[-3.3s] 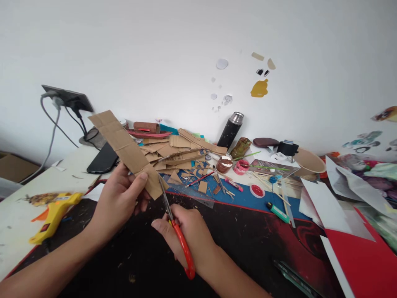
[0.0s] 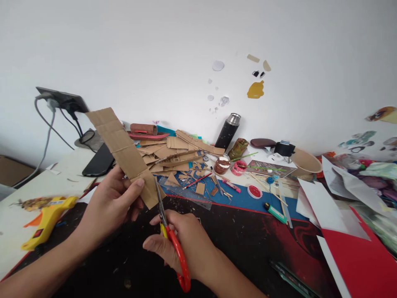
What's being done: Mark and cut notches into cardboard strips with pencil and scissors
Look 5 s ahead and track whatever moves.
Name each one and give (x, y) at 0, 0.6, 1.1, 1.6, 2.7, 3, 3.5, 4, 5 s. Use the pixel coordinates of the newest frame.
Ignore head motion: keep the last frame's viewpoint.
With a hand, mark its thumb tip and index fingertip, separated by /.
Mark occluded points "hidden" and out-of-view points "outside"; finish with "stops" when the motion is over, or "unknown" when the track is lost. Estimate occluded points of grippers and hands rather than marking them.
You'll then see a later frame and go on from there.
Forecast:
brown cardboard strip: (125, 154) (126, 157) (126, 158) (126, 158) (128, 162) (131, 163) stops
left hand: (153, 177)/(143, 173) (152, 179)/(141, 176) (153, 179)/(145, 175) (152, 179)/(142, 177) (157, 184)/(144, 180) (156, 183)/(145, 181) (155, 183)/(146, 182) (156, 182)/(146, 183) (157, 186)/(146, 185)
right hand: (130, 251)/(149, 225) (148, 227)/(159, 232) (155, 223)/(162, 234) (156, 224)/(164, 236) (139, 234)/(154, 233) (146, 229)/(157, 232) (153, 225)/(160, 236) (154, 225)/(157, 238) (139, 234)/(154, 236)

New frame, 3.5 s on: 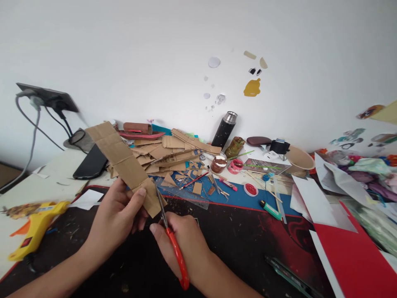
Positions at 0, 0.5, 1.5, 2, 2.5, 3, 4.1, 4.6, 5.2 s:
brown cardboard strip: (125, 166) (127, 166) (126, 167) (130, 170) (132, 170) (135, 172) (137, 171) (145, 169) (141, 175)
scissors with red and yellow handles: (168, 230) (166, 234) (167, 232) (167, 232) (167, 231) (167, 230) (182, 214) (185, 210) (179, 215)
left hand: (150, 186)/(142, 185) (151, 185)/(141, 185) (153, 189)/(142, 188) (155, 188)/(144, 188) (157, 188)/(145, 187) (156, 187)/(145, 187) (160, 187)/(150, 189) (152, 184)/(153, 193) (159, 184)/(154, 186)
right hand: (150, 229)/(157, 239) (151, 228)/(154, 241) (136, 239)/(152, 239) (150, 229)/(148, 237) (153, 229)/(151, 238) (152, 228)/(152, 239) (163, 203)/(168, 212) (167, 203)/(170, 209) (157, 210)/(163, 218)

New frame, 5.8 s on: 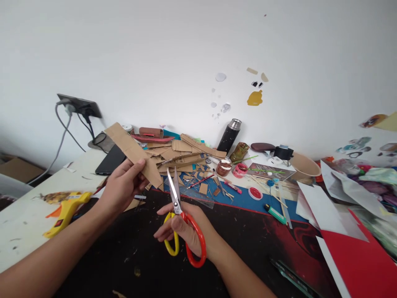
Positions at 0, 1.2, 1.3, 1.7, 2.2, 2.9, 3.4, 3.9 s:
brown cardboard strip: (135, 154) (169, 143) (170, 144) (171, 143) (169, 139) (169, 138) (171, 140) (172, 141)
left hand: (154, 159)/(144, 168) (179, 156)/(175, 152) (178, 156)/(176, 152) (181, 158)/(176, 153) (179, 154)/(176, 150) (179, 158)/(177, 151) (177, 156)/(182, 152) (179, 158)/(183, 153)
right hand: (170, 216)/(158, 214) (160, 219)/(161, 215) (162, 218)/(161, 215) (163, 218)/(161, 214) (164, 218)/(162, 213) (158, 224)/(161, 214) stops

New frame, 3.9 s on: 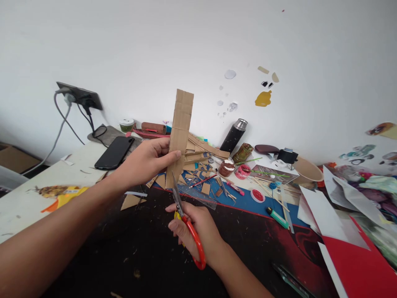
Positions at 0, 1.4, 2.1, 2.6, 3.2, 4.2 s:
left hand: (186, 156)/(189, 152) (185, 151)/(184, 154) (184, 148)/(182, 153) stops
right hand: (162, 223)/(163, 214) (161, 220)/(168, 225) (165, 216)/(174, 224) (168, 214)/(182, 228) (172, 215)/(184, 227) (155, 235)/(166, 222)

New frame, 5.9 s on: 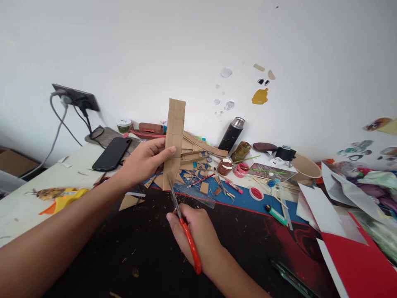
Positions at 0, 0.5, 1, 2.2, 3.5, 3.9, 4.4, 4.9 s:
right hand: (166, 215)/(178, 228) (150, 240)/(162, 223) (153, 232)/(164, 220) (168, 215)/(182, 228) (152, 229)/(165, 221) (156, 224)/(167, 228) (164, 216)/(174, 226) (165, 220)/(177, 233)

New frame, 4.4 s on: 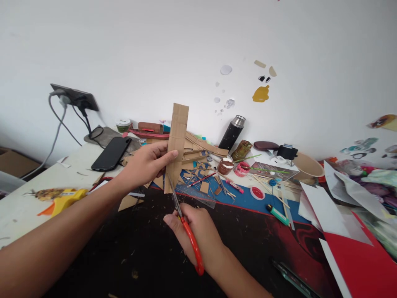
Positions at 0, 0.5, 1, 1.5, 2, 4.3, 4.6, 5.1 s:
scissors with red and yellow handles: (182, 219) (177, 225) (178, 222) (176, 223) (179, 225) stops
left hand: (183, 154)/(183, 155) (182, 149)/(179, 153) (181, 145)/(178, 150) (177, 144)/(176, 149) (178, 146)/(178, 151) (181, 147)/(179, 153) (181, 148)/(180, 153) (180, 148)/(177, 157)
right hand: (163, 217)/(174, 226) (164, 221)/(177, 234) (158, 224)/(166, 229) (146, 242)/(161, 226) (157, 226)/(169, 231) (151, 233)/(165, 234) (140, 257)/(159, 231) (143, 251)/(160, 230)

